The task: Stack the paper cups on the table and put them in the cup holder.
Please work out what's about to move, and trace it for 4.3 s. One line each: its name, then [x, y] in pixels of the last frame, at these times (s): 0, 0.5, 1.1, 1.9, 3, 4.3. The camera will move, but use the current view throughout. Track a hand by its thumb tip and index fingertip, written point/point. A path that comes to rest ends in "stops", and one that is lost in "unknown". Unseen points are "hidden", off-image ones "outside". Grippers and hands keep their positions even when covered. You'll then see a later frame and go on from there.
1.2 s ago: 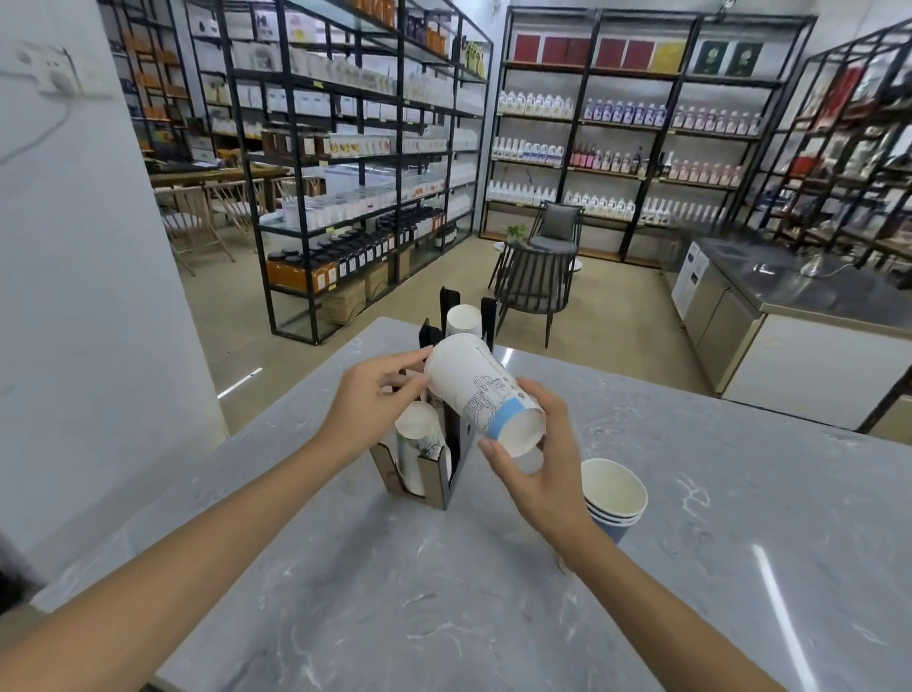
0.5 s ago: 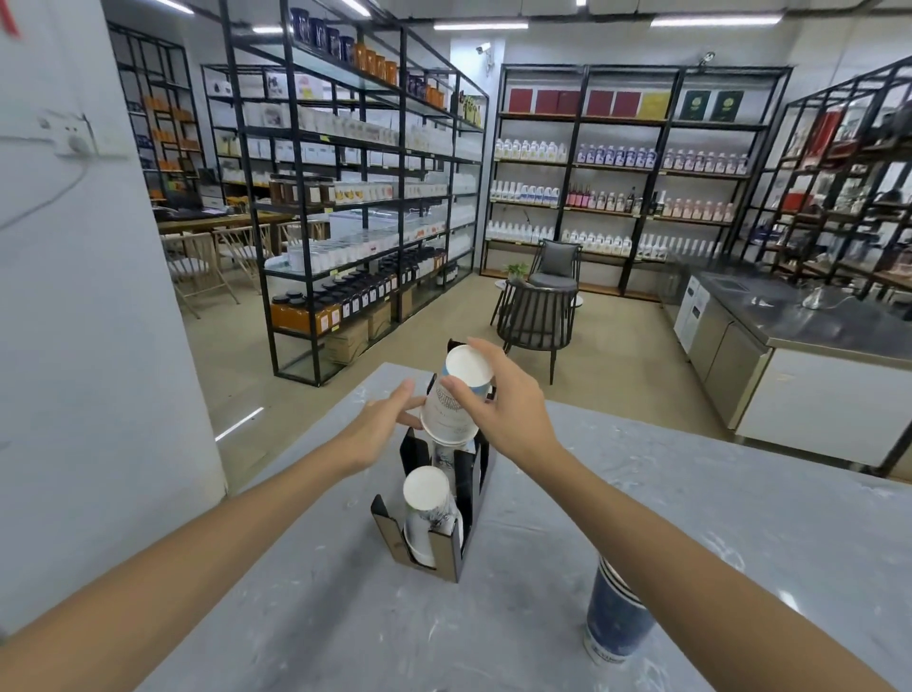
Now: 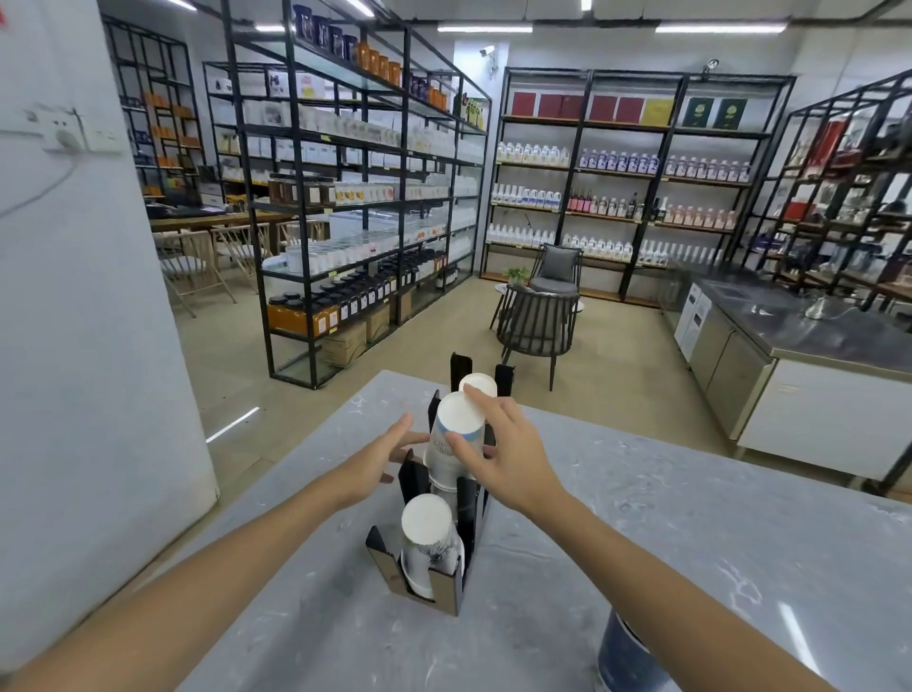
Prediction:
white paper cup stack with light blue band: [455, 438] [455, 464] stops
dark blue paper cup stack: [630, 661] [630, 661] [630, 661] [630, 661] [664, 624] [540, 360]
left hand: [411, 413]/[437, 434] [438, 447]/[449, 446] [417, 419]/[452, 426] [598, 556]/[619, 541] [659, 613]/[675, 599] [480, 343]/[486, 327]
right hand: [450, 435]/[467, 388] [443, 469]/[458, 432] [444, 470]/[459, 433] [659, 501]/[633, 504] outside/[639, 647] [572, 396]/[618, 349]

